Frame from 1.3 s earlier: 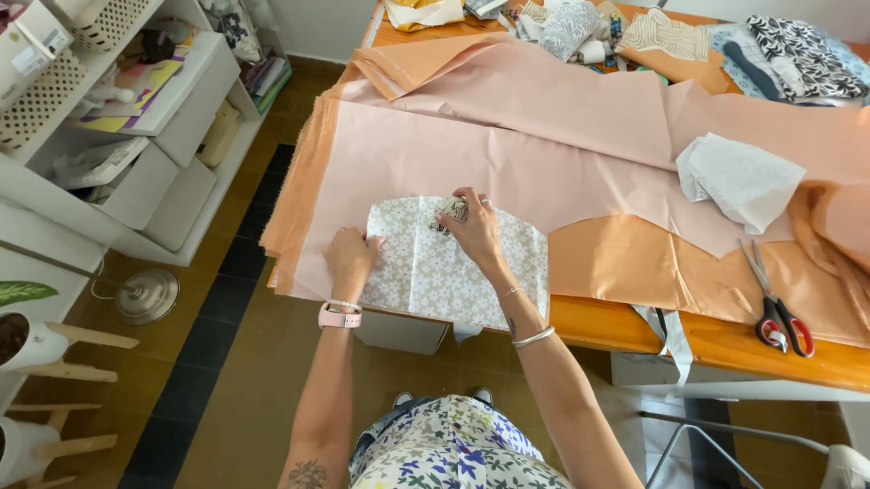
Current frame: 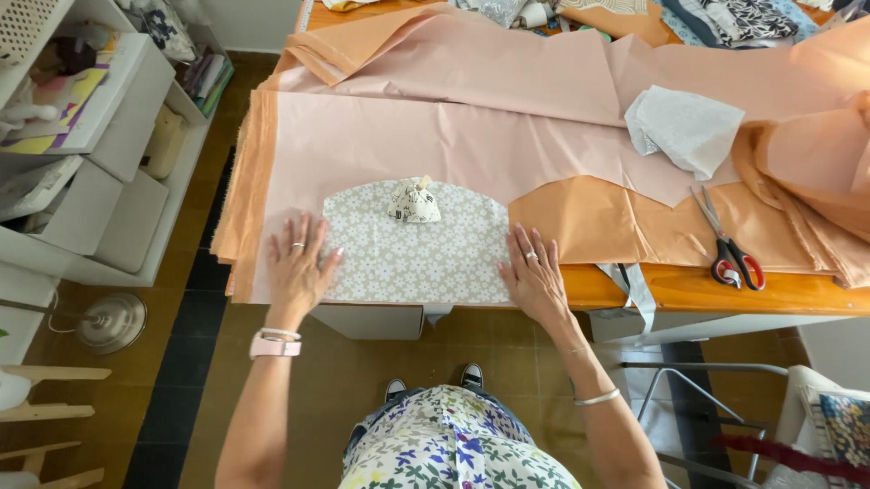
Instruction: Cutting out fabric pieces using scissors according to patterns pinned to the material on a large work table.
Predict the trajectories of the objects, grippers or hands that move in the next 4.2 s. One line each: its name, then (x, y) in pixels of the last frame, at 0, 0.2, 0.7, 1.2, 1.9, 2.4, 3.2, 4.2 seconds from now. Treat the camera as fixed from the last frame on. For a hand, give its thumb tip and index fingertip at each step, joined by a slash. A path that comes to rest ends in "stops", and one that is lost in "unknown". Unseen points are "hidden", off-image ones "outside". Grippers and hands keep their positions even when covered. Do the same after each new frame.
scissors with red and black handles: (725, 246) (725, 246) (718, 245) (765, 264) (572, 334) (554, 229) (554, 209) (541, 190)
left hand: (342, 251)/(323, 220) (336, 251)/(300, 220) (512, 312)/(501, 256) (502, 290)/(507, 258) (507, 290)/(508, 256) (504, 289)/(508, 253) (539, 288)/(511, 242) (513, 224)/(484, 191)
right hand: (500, 267)/(508, 234) (604, 261)/(626, 234) (724, 273)/(736, 282) (753, 285)/(779, 295) (584, 353)/(555, 372) (558, 235)/(563, 265) (558, 226)/(570, 244) (546, 205)/(561, 224)

